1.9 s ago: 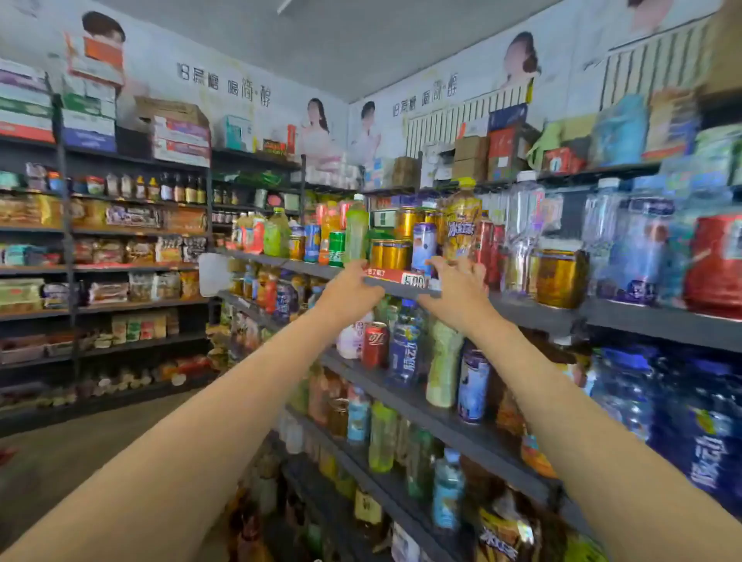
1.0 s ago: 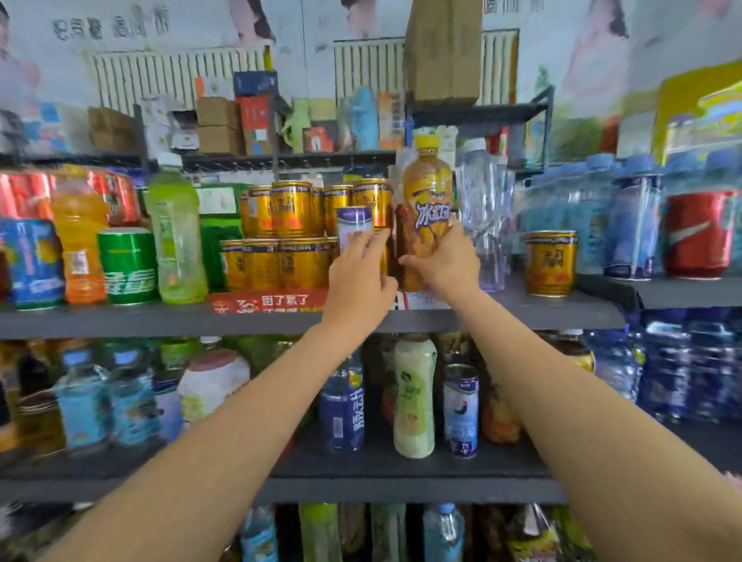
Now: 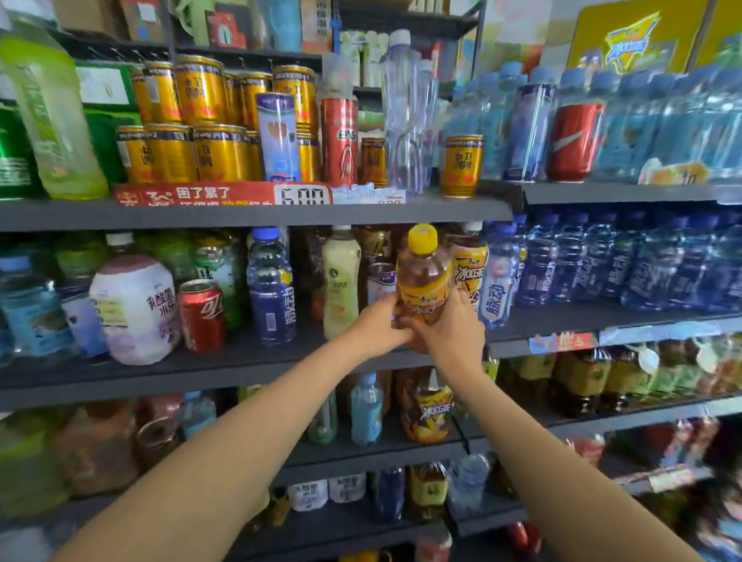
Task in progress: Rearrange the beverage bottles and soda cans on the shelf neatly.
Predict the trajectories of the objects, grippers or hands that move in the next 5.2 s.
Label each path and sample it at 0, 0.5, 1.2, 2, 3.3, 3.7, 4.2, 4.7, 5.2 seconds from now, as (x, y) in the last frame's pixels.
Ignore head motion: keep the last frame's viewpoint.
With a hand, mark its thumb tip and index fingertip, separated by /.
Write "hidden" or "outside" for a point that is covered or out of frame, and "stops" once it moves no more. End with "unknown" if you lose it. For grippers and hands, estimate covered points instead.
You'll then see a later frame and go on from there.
slim blue coconut milk can: (380, 286) (380, 286) (380, 286) (366, 283) outside outside outside outside outside
left hand: (414, 334)/(411, 300) (416, 322)/(404, 286) (401, 327)/(406, 288) (341, 317)/(341, 274) outside outside outside outside outside
right hand: (402, 313)/(440, 295) (411, 305)/(440, 297) (427, 343)/(413, 304) (367, 292)/(374, 266) outside outside outside outside outside

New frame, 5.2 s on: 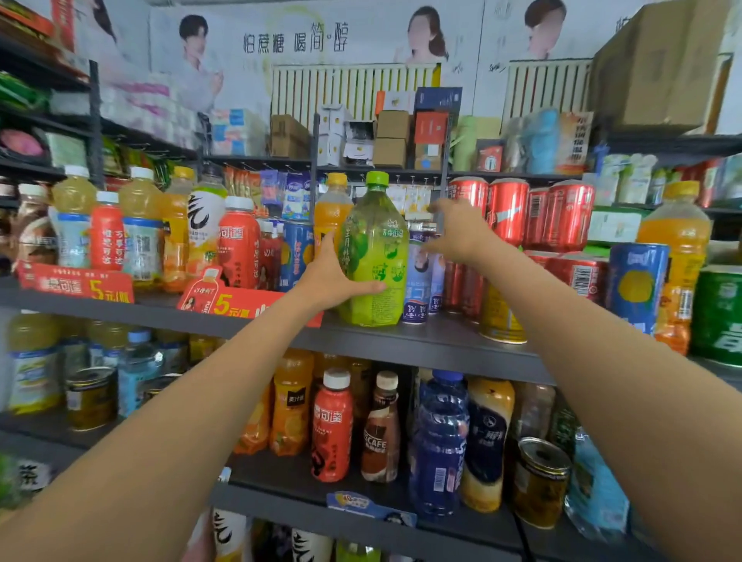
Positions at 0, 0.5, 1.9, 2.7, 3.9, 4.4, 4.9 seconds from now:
slim blue coconut milk can: (417, 278) (418, 296) (418, 296) hidden hidden hidden hidden
large green plum tea bottle: (374, 253) (374, 252) outside outside outside outside outside
left hand: (386, 282)/(335, 226) (356, 271)/(303, 218) outside outside outside outside outside
right hand: (419, 243)/(430, 206) (344, 229)/(392, 182) outside outside outside outside outside

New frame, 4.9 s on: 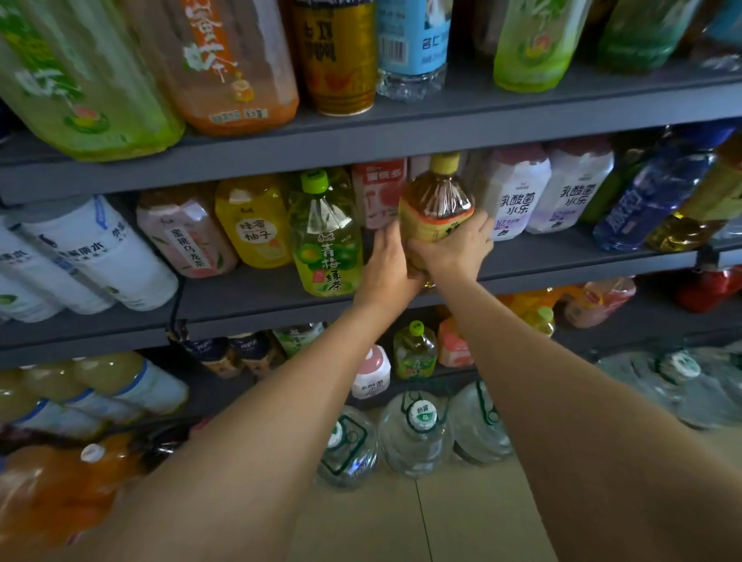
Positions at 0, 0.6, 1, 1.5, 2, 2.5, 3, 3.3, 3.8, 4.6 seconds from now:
large amber tea bottle with yellow label: (437, 216) outside outside outside outside outside outside stops
left hand: (426, 271)/(398, 213) outside/(712, 197) outside outside outside outside unknown
right hand: (405, 234)/(465, 214) outside outside outside outside outside unknown

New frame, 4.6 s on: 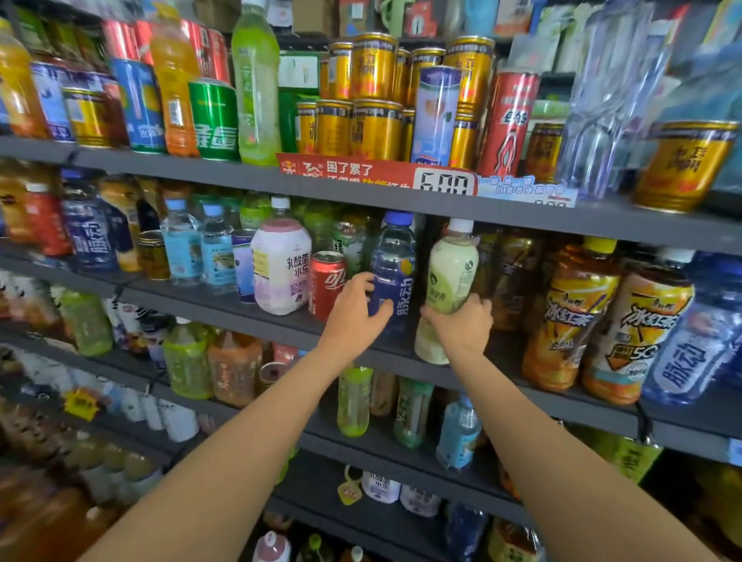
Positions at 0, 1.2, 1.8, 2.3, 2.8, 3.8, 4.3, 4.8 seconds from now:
pale green bottle with white cap: (446, 290) (344, 276) (376, 271) (388, 266) stops
blue sports drink bottle: (393, 270) (410, 279) (437, 291) (434, 285) (431, 285) outside outside (727, 340)
left hand: (391, 300)/(374, 275) (349, 287)/(330, 257) (378, 299)/(357, 278) (387, 304)/(366, 285) (378, 313)/(372, 288) outside (735, 382)/(739, 339) (719, 382)/(727, 343)
right hand: (422, 306)/(461, 302) (377, 281)/(427, 278) (404, 294)/(454, 292) (400, 293)/(447, 288) (397, 301)/(443, 297) outside outside (726, 386)/outside

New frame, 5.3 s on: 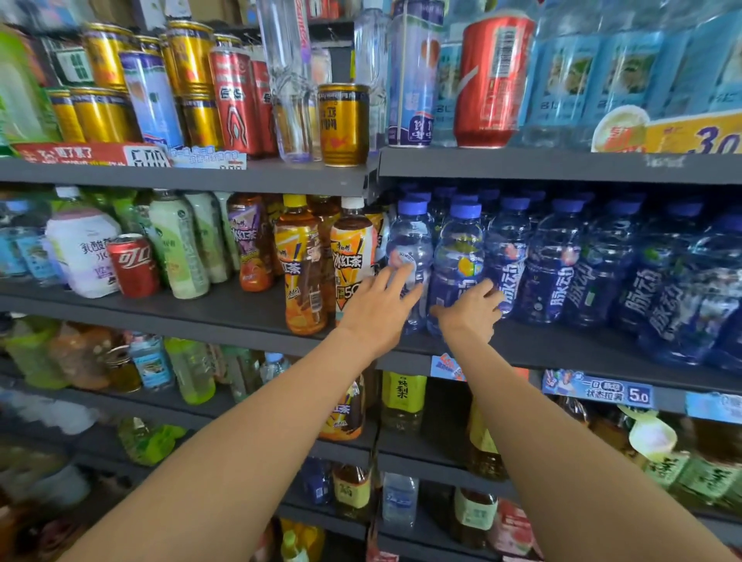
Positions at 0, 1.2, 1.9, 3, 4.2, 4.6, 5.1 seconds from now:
red cola can: (134, 265) (134, 265) (131, 262) outside outside outside outside
left hand: (393, 307)/(419, 270) outside (52, 271)/(67, 230) outside outside outside outside
right hand: (436, 304)/(483, 285) (12, 311)/(18, 270) (112, 263)/(135, 234) outside outside outside outside

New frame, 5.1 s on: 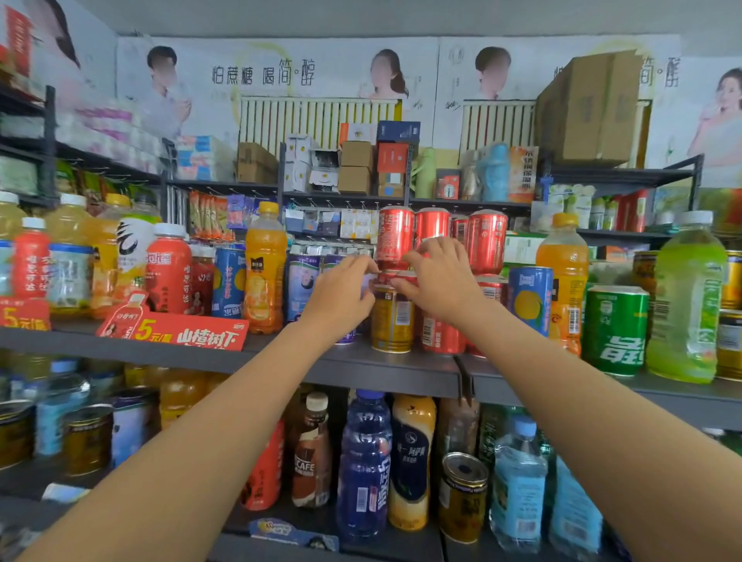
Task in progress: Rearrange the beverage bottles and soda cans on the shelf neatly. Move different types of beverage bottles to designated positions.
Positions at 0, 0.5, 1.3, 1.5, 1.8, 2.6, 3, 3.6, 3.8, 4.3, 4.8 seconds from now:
short gold can: (393, 319) (381, 318) (337, 276) (294, 278) (263, 330) (15, 361) outside (272, 281) (422, 273) outside outside
left hand: (369, 288)/(375, 267) (324, 312)/(335, 291) (343, 291)/(308, 250) (311, 296)/(280, 259) (280, 316)/(247, 299) outside/(9, 298) outside (238, 300)/(240, 270) (405, 305)/(395, 267) outside outside
right hand: (390, 275)/(408, 253) (357, 308)/(380, 274) (329, 302)/(333, 239) (295, 305)/(291, 233) (233, 347)/(265, 249) outside/(45, 287) outside (214, 315)/(266, 249) (389, 309)/(444, 239) outside outside

